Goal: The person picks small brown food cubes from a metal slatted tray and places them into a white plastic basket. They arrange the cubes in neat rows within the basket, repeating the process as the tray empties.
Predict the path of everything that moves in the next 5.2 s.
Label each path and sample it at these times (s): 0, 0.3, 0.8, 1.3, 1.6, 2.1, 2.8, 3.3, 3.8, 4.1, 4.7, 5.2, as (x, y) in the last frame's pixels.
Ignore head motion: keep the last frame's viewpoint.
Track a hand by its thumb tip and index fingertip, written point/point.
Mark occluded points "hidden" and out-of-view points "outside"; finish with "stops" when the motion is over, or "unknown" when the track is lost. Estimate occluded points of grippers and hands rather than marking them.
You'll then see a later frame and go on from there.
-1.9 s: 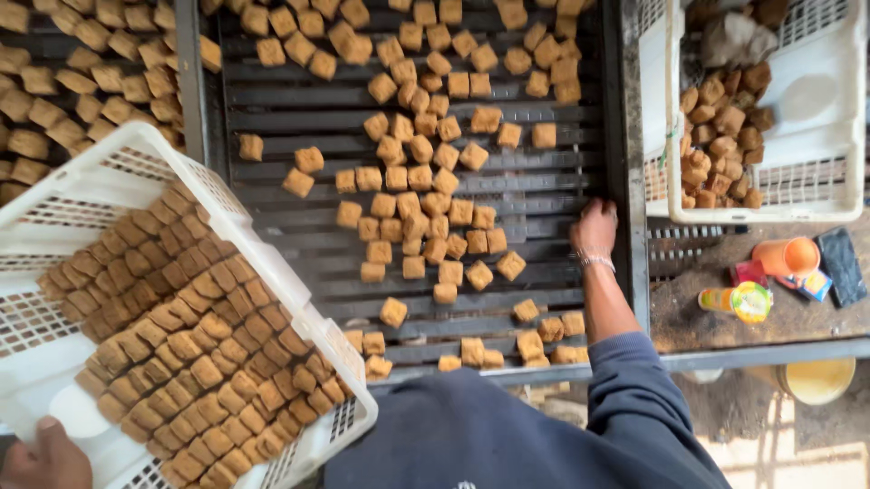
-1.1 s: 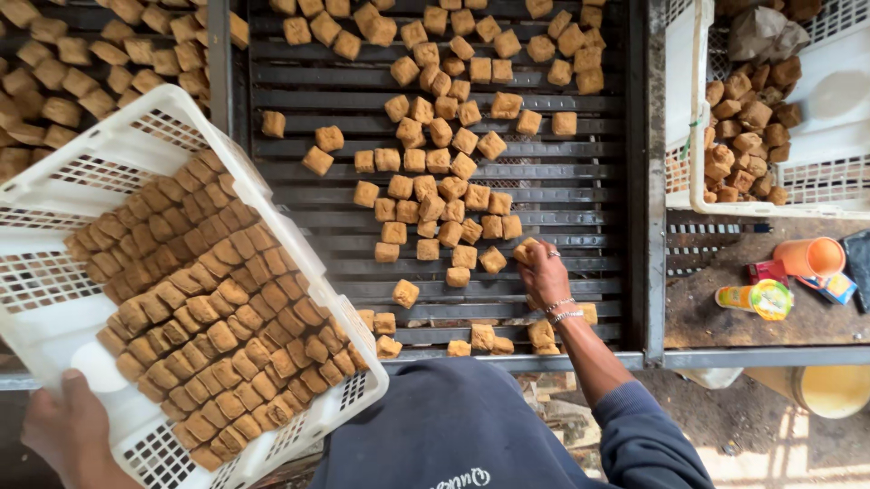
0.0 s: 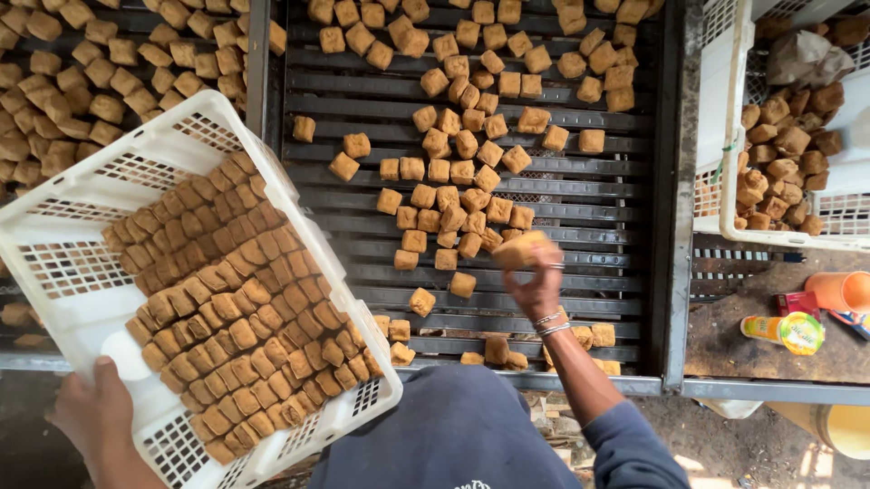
white plastic basket with rows of cubes: (204, 299) (203, 297) (201, 300) (223, 300) (231, 301) (221, 299) stops
bunch of brown food cubes: (519, 249) (539, 226) (548, 229) (527, 213) (513, 190) (209, 212) (246, 237) hidden hidden hidden hidden hidden
bunch of brown food cubes: hidden hidden hidden hidden hidden hidden hidden hidden (521, 224) (527, 199) (505, 186) (473, 194)
left hand: (105, 371)/(95, 370) (107, 364)/(99, 365) (108, 364)/(95, 373) (113, 359)/(99, 373) (97, 359)/(66, 358) (144, 235)/(151, 221) (212, 258)/(219, 261) (209, 237)/(179, 226) (218, 239)/(189, 228) (223, 235)/(196, 225) (222, 237)/(194, 227) (221, 245)/(193, 233)
right hand: (508, 255)/(530, 233) (526, 236)/(551, 213) (524, 240)/(561, 223) (502, 241)/(530, 213) (473, 212)/(526, 181) (254, 223)/(191, 218) (256, 223)/(247, 225) (356, 218)/(343, 206) (510, 229)/(527, 222) (516, 206)/(532, 191) (492, 199)/(518, 175) (466, 212)/(465, 177)

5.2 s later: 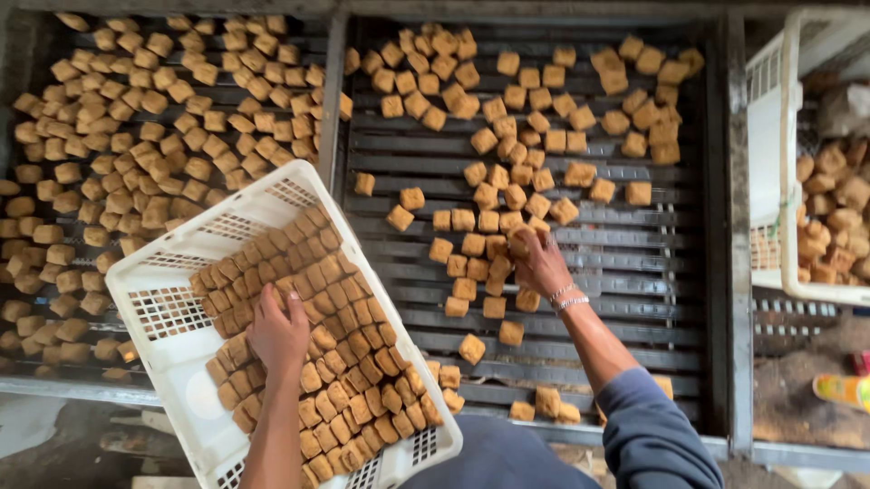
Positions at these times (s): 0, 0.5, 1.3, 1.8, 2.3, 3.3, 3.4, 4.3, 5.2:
bunch of brown food cubes: (523, 240) (578, 183) (558, 179) (549, 143) (236, 289) (262, 278) (262, 287) (277, 284) hidden
left hand: (291, 290)/(267, 279) (290, 294)/(265, 282) (304, 290)/(275, 270) (308, 292)/(290, 282) (338, 300)/(302, 294) (229, 269)/(247, 287) (233, 274)/(251, 289) (267, 300)/(270, 298) (272, 300)/(238, 277)
right hand: (516, 257)/(516, 224) (564, 201)/(592, 178) (549, 200)/(559, 173) (525, 169)/(563, 115) (273, 301)/(209, 285) (285, 295)/(275, 282) (284, 296)/(272, 283) (284, 284)/(279, 276) (498, 321)/(512, 316)

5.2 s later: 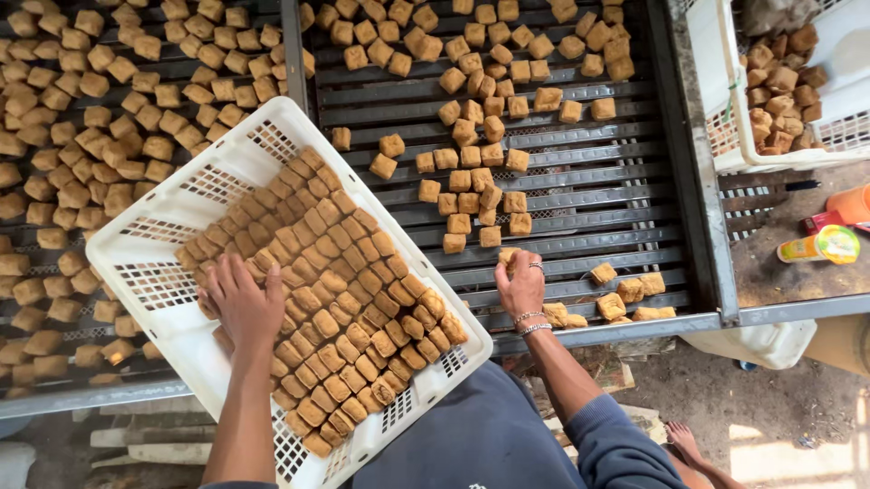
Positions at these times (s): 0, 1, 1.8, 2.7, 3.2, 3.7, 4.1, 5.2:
bunch of brown food cubes: (508, 255) (519, 190) (470, 202) (313, 143) (281, 211) (286, 223) hidden hidden
left hand: (274, 270)/(233, 254) (276, 267)/(240, 253) (273, 263)/(238, 252) (276, 257)/(251, 248) (266, 224)/(265, 216) (271, 232)/(275, 232) (271, 233)/(254, 221) (277, 235)/(258, 223)
right hand: (497, 267)/(510, 260) (507, 204)/(529, 180) (454, 222)/(483, 198) (324, 185)/(300, 115) (315, 208)/(291, 205) (296, 207)/(296, 207) (394, 178)/(384, 160) (491, 167)/(479, 148)

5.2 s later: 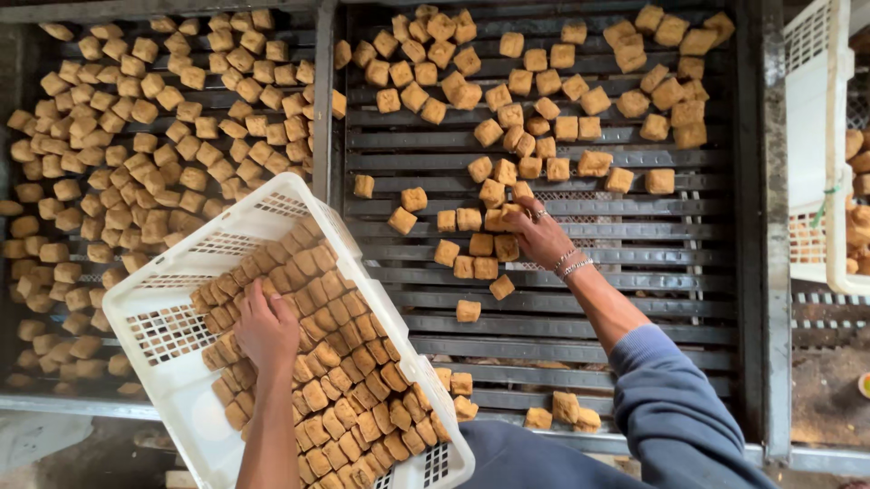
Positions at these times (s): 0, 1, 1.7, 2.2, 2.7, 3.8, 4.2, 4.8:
white plastic basket with rows of cubes: (292, 353) (292, 353) (292, 353) (292, 353) (292, 353) (292, 353) (292, 353) (258, 358)
bunch of brown food cubes: (511, 215) (494, 211) (432, 198) (431, 201) (293, 171) (205, 301) hidden hidden
left hand: (271, 289)/(255, 272) (269, 287)/(253, 271) (264, 293)/(245, 277) (273, 294)/(255, 283) (268, 310)/(243, 298) (177, 286)/(196, 305) (201, 295)/(205, 315) (153, 320)/(148, 313)
right hand: (517, 227)/(504, 208) (492, 232)/(486, 206) (442, 228)/(427, 192) (439, 228)/(427, 185) (295, 229)/(295, 154) (203, 317)/(204, 307) (395, 184)/(386, 170) (471, 250)/(470, 231)

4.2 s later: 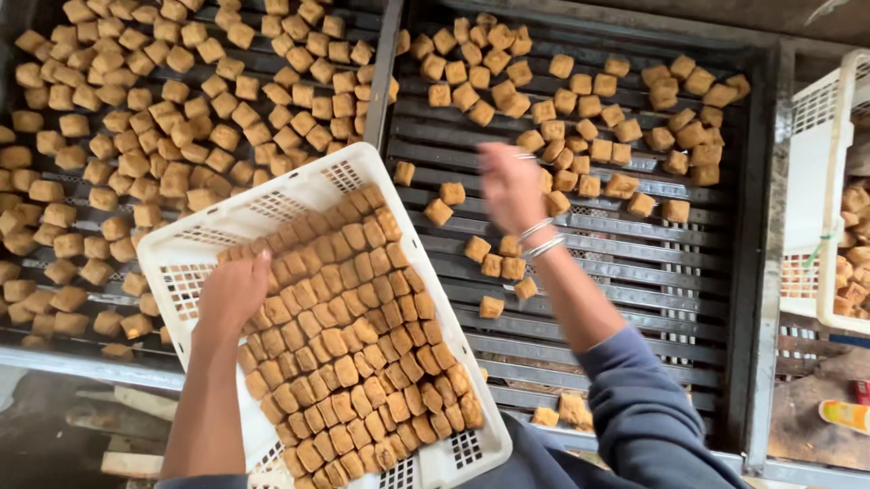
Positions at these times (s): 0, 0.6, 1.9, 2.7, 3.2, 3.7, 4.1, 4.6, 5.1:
bunch of brown food cubes: hidden (525, 231) (500, 243) (436, 192) (435, 129) (310, 225) (323, 235) hidden hidden
left hand: (265, 252)/(259, 273) (224, 268)/(217, 260) (198, 295)/(189, 293) (204, 291)/(197, 286) (351, 277)/(319, 250) (363, 297)/(333, 265) (303, 242)/(304, 236) (302, 235)/(294, 238) (302, 231)/(286, 215)
right hand: (492, 171)/(486, 157) (529, 250)/(532, 232) (485, 258)/(499, 235) (434, 217)/(424, 188) (411, 170)/(448, 124) (343, 211)/(308, 216) (344, 231)/(328, 218) (379, 218)/(360, 206) (503, 288)/(505, 278)

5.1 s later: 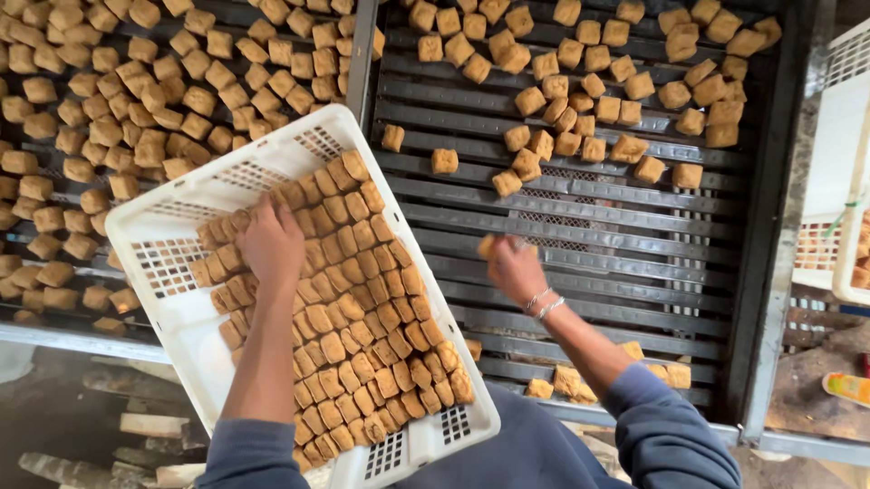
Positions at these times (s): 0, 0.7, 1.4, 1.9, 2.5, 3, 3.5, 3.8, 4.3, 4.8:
bunch of brown food cubes: (489, 247) (531, 159) (532, 155) (510, 183) (520, 122) (441, 149) (444, 154) (469, 75) (459, 155) (401, 115)
left hand: (284, 209)/(267, 193) (285, 210)/(267, 196) (284, 212)/(265, 198) (283, 210)/(266, 196) (281, 208)/(264, 192) (281, 210)/(263, 197) (283, 222)/(269, 209) (249, 240)/(241, 231) (274, 276)/(261, 262) (271, 280)/(261, 268)
right hand: (494, 260)/(496, 250) (525, 171)/(531, 151) (520, 178)/(536, 153) (505, 186)/(520, 163) (506, 144)/(521, 107) (448, 172)/(437, 141) (454, 180)/(443, 143) (464, 115)/(483, 68) (464, 185)/(464, 148) (400, 158)/(419, 115)

